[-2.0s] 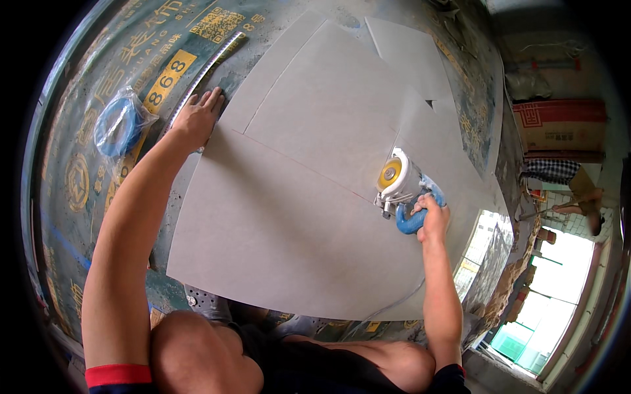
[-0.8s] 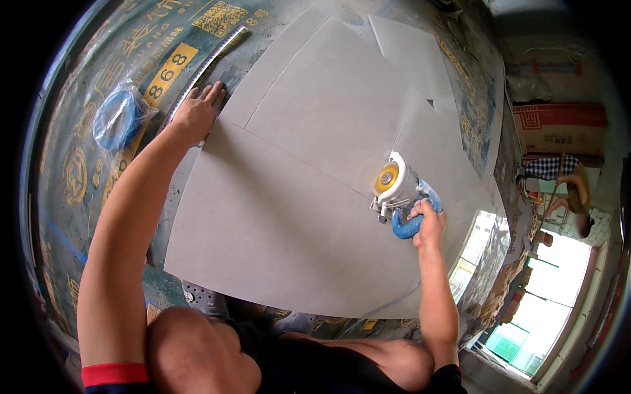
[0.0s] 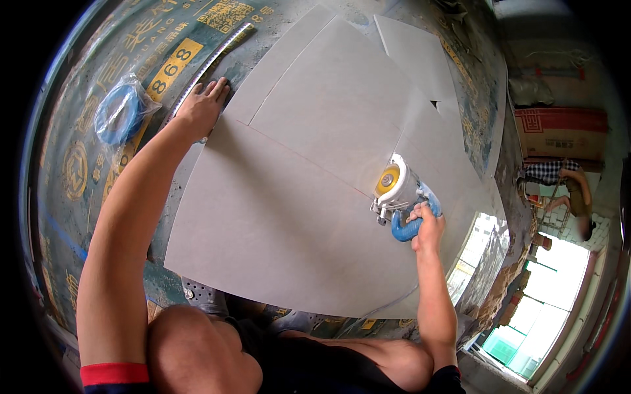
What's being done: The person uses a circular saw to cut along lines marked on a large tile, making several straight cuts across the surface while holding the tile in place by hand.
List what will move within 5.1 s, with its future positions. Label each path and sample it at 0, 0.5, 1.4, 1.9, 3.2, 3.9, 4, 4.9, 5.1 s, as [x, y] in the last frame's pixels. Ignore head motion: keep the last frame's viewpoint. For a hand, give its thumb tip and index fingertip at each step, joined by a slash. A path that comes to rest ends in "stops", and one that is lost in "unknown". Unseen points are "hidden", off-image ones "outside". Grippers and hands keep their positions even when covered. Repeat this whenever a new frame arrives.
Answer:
blue and white circular saw: [402, 195] [403, 196] [408, 196] [496, 234] [482, 152] [475, 143] stops
left hand: [207, 112]/[226, 87] [207, 121]/[227, 85] [209, 130]/[230, 82] [212, 137]/[228, 86] [303, 218]/[307, 155] stops

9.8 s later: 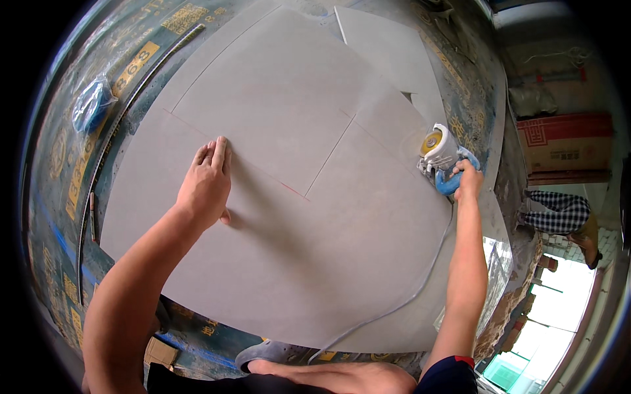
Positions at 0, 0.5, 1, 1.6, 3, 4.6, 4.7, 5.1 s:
blue and white circular saw: [444, 157] [443, 159] [442, 163] [441, 166] [440, 171] hidden [575, 287] [584, 172]
left hand: [221, 213]/[222, 146] [220, 208]/[223, 146] [221, 207]/[223, 145] [223, 211]/[224, 145] [224, 210]/[221, 150] [343, 238]/[341, 191] [357, 245]/[353, 198] [353, 231]/[353, 194]
right hand: [462, 162]/[459, 162] [461, 165]/[458, 165] [461, 168]/[458, 169] [460, 171]/[458, 172] [457, 176]/[455, 177] unknown

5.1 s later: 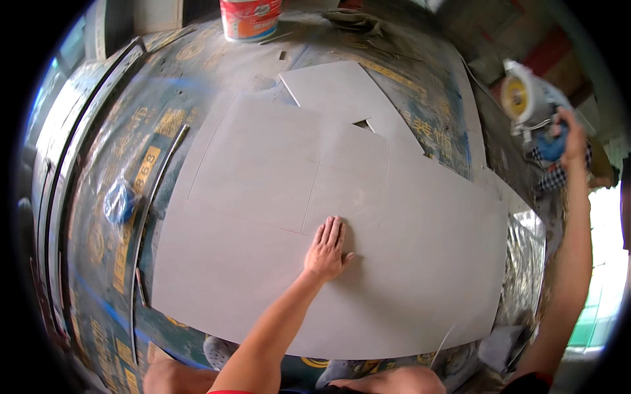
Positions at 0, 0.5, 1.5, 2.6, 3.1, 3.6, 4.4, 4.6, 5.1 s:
blue and white circular saw: [532, 106] [373, 145] hidden [337, 142] stops
left hand: [352, 253]/[342, 224] [341, 268]/[332, 243] [239, 329]/[227, 331] stops
right hand: [560, 110]/[557, 117] [394, 134]/[392, 135] unknown

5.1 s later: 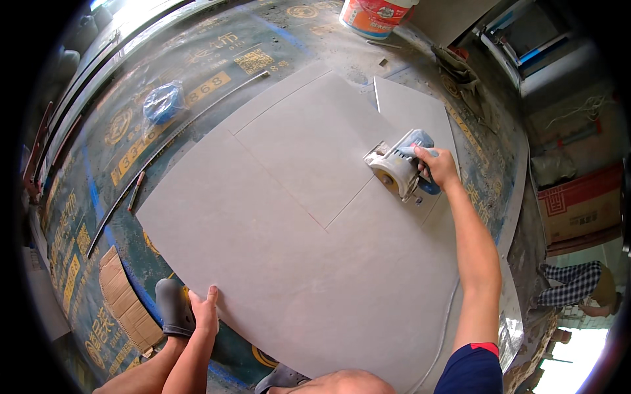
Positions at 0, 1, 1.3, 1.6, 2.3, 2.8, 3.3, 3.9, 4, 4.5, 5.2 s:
blue and white circular saw: [400, 166] [403, 171] [405, 172] [408, 173] [410, 176] [411, 178] [415, 182] [417, 184] [417, 184] [417, 186] [420, 189]
right hand: [416, 150]/[419, 161] [420, 154]/[425, 168] [422, 157]/[427, 170] [424, 159]/[430, 172] [427, 163]/[430, 173] [429, 166]/[432, 176] [433, 169]/[436, 179] [434, 173]/[436, 182] [434, 172]/[436, 183] [434, 175]/[437, 184] [438, 179]/[439, 187]

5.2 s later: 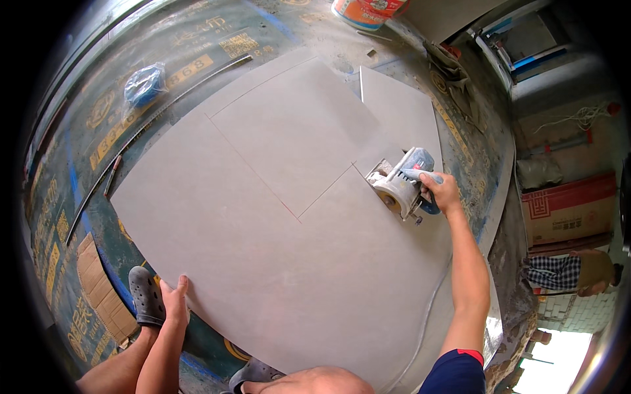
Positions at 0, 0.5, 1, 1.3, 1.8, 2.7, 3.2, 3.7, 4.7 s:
blue and white circular saw: [402, 184] [403, 186] [404, 187] [404, 188] [405, 189] [408, 192] [408, 194] [410, 193] [236, 104]
right hand: [422, 175]/[423, 183] [423, 177]/[424, 186] [425, 179]/[425, 188] [425, 182]/[426, 188] [426, 183]/[427, 190] [430, 187]/[429, 194] [433, 187]/[432, 196] [448, 182]/[439, 189] [246, 79]/[255, 91]

